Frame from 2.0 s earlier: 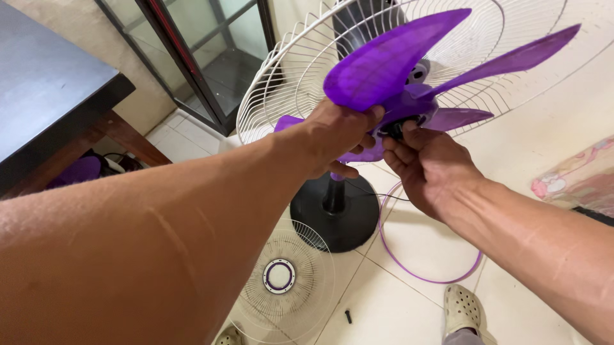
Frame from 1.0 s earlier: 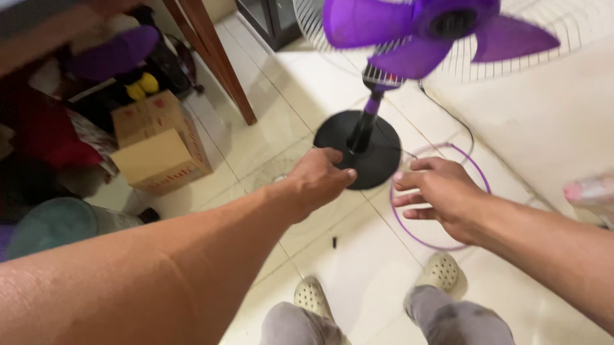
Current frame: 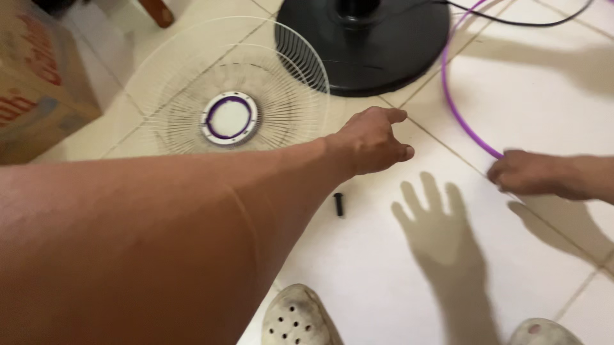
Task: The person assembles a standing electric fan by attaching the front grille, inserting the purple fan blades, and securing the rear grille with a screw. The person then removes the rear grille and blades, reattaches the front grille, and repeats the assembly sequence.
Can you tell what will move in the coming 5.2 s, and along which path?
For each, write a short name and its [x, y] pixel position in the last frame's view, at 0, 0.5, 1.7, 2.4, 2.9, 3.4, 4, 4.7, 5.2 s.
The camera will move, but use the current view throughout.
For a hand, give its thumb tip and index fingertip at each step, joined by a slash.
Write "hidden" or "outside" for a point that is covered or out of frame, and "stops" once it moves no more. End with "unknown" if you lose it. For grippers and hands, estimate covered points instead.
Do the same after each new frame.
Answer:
purple plastic rim ring: [537, 72] outside hidden hidden hidden hidden hidden hidden hidden

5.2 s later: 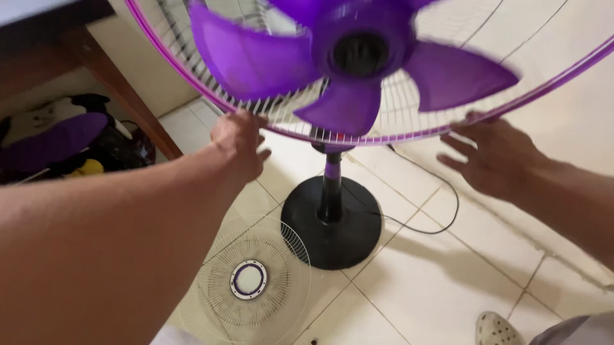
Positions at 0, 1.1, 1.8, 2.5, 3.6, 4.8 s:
purple plastic rim ring: [374, 38] outside outside outside hidden hidden
left hand: [262, 117]/[261, 117] outside outside outside [281, 339]/[267, 306] [260, 332]/[267, 328]
right hand: [461, 128]/[462, 115] outside outside unknown

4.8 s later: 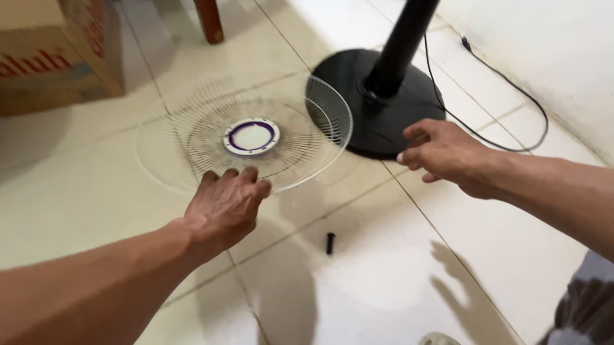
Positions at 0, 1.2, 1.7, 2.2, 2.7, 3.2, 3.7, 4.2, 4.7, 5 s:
white wire front grille with purple hub: [251, 137] [585, 37] hidden hidden hidden hidden hidden hidden hidden hidden
left hand: [248, 194]/[261, 196] outside unknown
right hand: [399, 156]/[411, 135] outside unknown

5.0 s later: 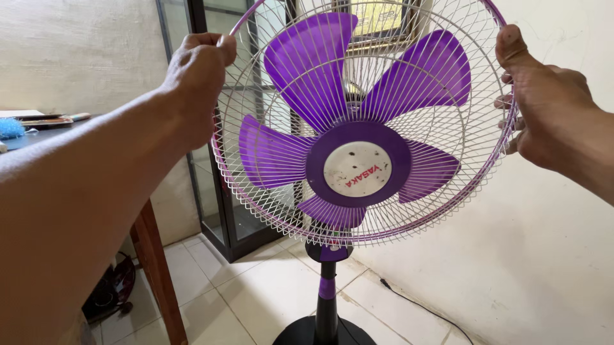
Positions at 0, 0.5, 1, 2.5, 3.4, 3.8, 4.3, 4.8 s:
purple plastic rim ring: [361, 105] [355, 114] [407, 20] stops
white wire front grille with purple hub: [358, 166] [345, 168] [385, 118] stops
small black pin knob: hidden hidden hidden outside [342, 259] outside outside outside
left hand: [238, 37]/[227, 44] [262, 55]/[221, 44] [252, 164]/[186, 149] outside [326, 265]/[320, 264] outside outside outside
right hand: [503, 31]/[511, 82] [490, 88]/[487, 90] [458, 191]/[464, 196] outside [346, 241]/[336, 256] outside outside outside

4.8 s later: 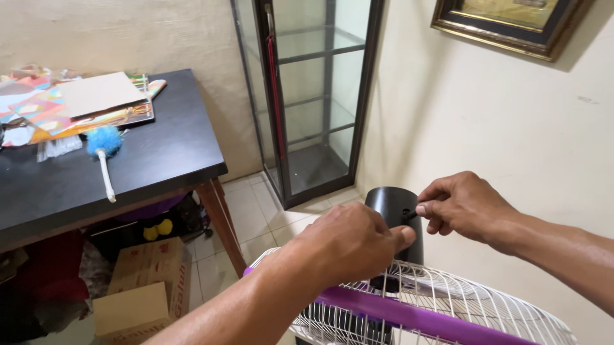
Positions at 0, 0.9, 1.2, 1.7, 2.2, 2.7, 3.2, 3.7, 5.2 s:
purple plastic rim ring: [403, 314] [403, 314] [403, 314] [403, 314] [403, 314] [403, 314] [403, 314] [403, 314] [392, 299]
white wire front grille with purple hub: [374, 334] [374, 334] [374, 334] [374, 334] [374, 334] [374, 334] [374, 334] [374, 334] outside
left hand: [411, 235]/[383, 254] [421, 233]/[400, 251] [417, 224]/[385, 254] [362, 331]/[354, 293] unknown
right hand: [416, 207]/[419, 209] [409, 212]/[416, 216] [418, 223]/[423, 203] [444, 293]/[455, 251] unknown

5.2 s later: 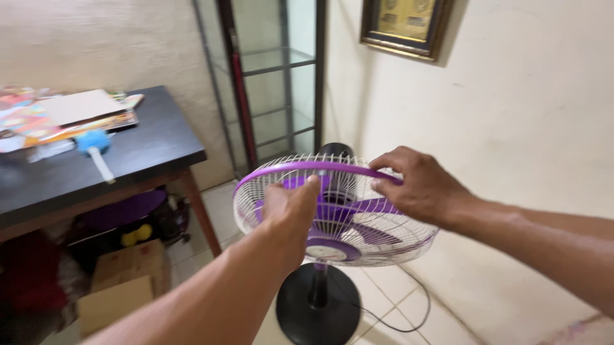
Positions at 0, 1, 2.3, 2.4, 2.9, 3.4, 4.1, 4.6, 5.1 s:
purple plastic rim ring: [336, 203] [337, 208] [336, 207] [338, 209] [361, 209] [275, 216] [279, 300] [287, 312] [290, 338]
white wire front grille with purple hub: [328, 249] [326, 249] [303, 291] [302, 285] [299, 290] [263, 303] outside [242, 341] [229, 331]
left hand: [316, 178]/[290, 189] [302, 189]/[283, 196] [262, 246]/[244, 273] [265, 238]/[246, 265] [263, 246]/[246, 269] [210, 262]/[195, 289] [219, 331]/[202, 338] outside/[255, 339] outside
right hand: [372, 182]/[374, 171] [361, 184]/[369, 183] [355, 186]/[378, 173] [359, 182]/[381, 174] [363, 126]/[366, 140] [217, 171]/[233, 177] [273, 306]/[274, 301] outside outside

